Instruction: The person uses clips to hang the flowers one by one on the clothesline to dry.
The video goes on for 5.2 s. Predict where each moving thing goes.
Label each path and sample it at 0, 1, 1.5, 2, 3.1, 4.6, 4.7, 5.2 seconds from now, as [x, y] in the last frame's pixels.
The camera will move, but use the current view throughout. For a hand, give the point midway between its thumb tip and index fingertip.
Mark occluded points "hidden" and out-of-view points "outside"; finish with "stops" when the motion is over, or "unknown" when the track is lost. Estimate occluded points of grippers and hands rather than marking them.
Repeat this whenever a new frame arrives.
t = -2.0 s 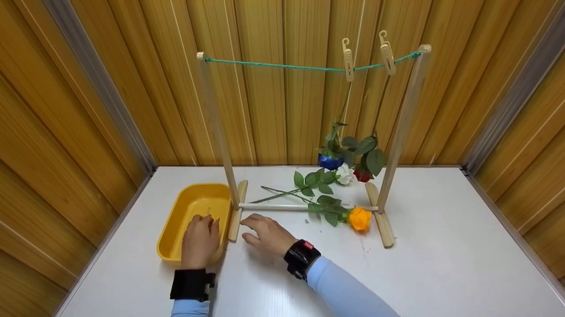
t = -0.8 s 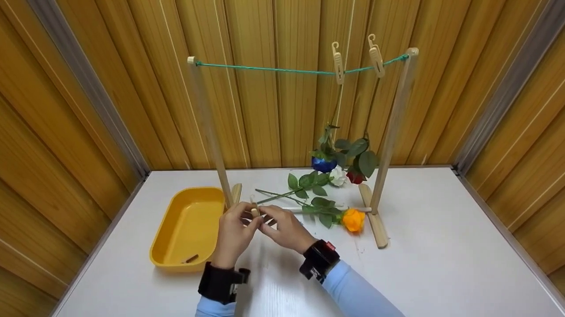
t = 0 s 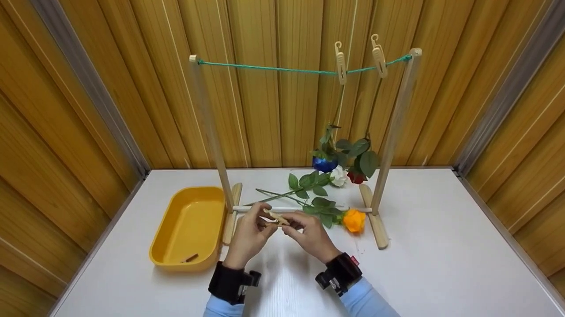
beige clip with hook: [277, 218] [283, 227] [279, 224] [278, 223] [270, 219] stops
orange rose: [325, 210] [325, 210] [325, 210] [316, 209] [321, 203] [321, 230] stops
right hand: [284, 226] [295, 230] [304, 222] [319, 211] [328, 208] [333, 235] [333, 233] [311, 224]

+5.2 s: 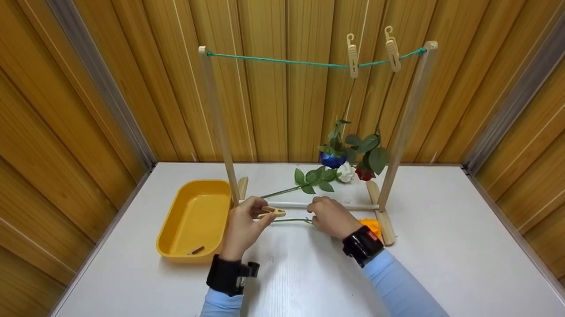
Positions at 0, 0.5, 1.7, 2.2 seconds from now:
beige clip with hook: [274, 212] [274, 212] [267, 191] [276, 127]
orange rose: [330, 227] [337, 224] [334, 204] [330, 196]
left hand: [277, 212] [278, 213] [271, 190] [283, 128]
right hand: [317, 220] [301, 224] [310, 194] [318, 173]

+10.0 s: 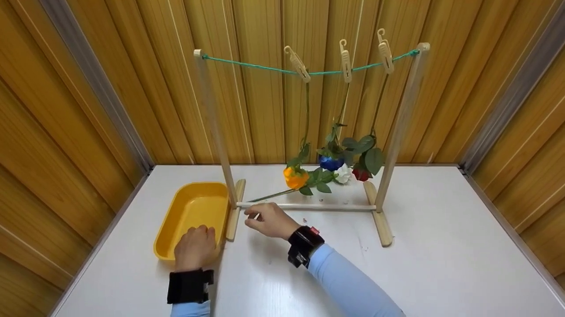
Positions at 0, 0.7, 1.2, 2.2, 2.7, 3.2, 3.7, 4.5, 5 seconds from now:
pinkish-brown clip: hidden hidden hidden hidden [213, 225] [238, 217] [267, 216] [293, 217] [295, 218]
left hand: [216, 238] [219, 245] [219, 246] [212, 244] [218, 219] [241, 211] [268, 206] [295, 217] [294, 220]
right hand: [249, 222] [231, 242] [229, 247] [230, 249] [240, 235] [249, 232] [268, 226] [301, 227] [302, 227]

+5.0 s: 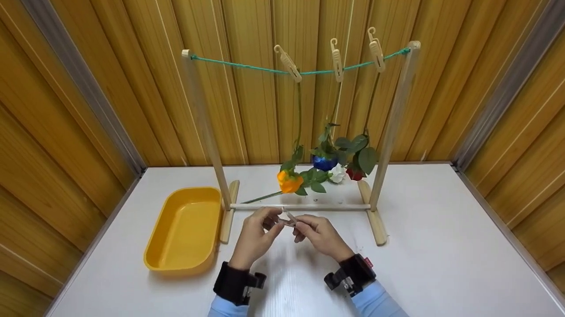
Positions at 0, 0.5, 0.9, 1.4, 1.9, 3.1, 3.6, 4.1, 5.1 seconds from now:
pinkish-brown clip: [289, 219] [287, 227] [287, 227] [289, 226] [286, 221] [280, 220] [278, 220] stops
white rose: [307, 182] [307, 182] [307, 182] [307, 182] [307, 182] [306, 192] [310, 193] [312, 202] [322, 226]
left hand: [288, 221] [287, 230] [291, 232] [290, 231] [286, 226] [283, 225] stops
right hand: [297, 228] [296, 229] [297, 232] [301, 232] [317, 207] [311, 197] [315, 197] [319, 204] [328, 228]

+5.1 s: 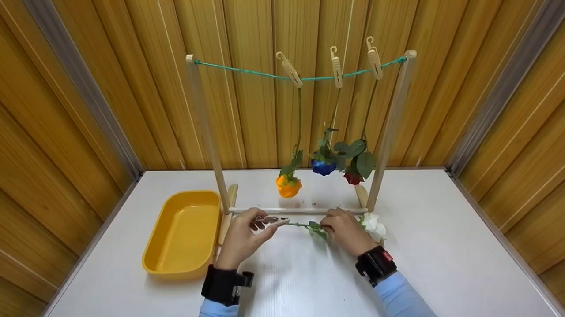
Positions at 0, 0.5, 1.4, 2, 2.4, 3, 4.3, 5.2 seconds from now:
pinkish-brown clip: [275, 220] [273, 220] [274, 220] [275, 220] [269, 217] [250, 204] [241, 66] [234, 46]
white rose: [320, 229] [319, 234] [321, 247] [323, 245] [323, 239] [312, 228] [275, 177] [259, 158]
left hand: [279, 226] [277, 225] [277, 225] [277, 226] [272, 223] [257, 207] [250, 64] [239, 41]
right hand: [326, 231] [323, 239] [309, 237] [302, 243] [302, 238] [292, 214] [274, 158] [258, 132]

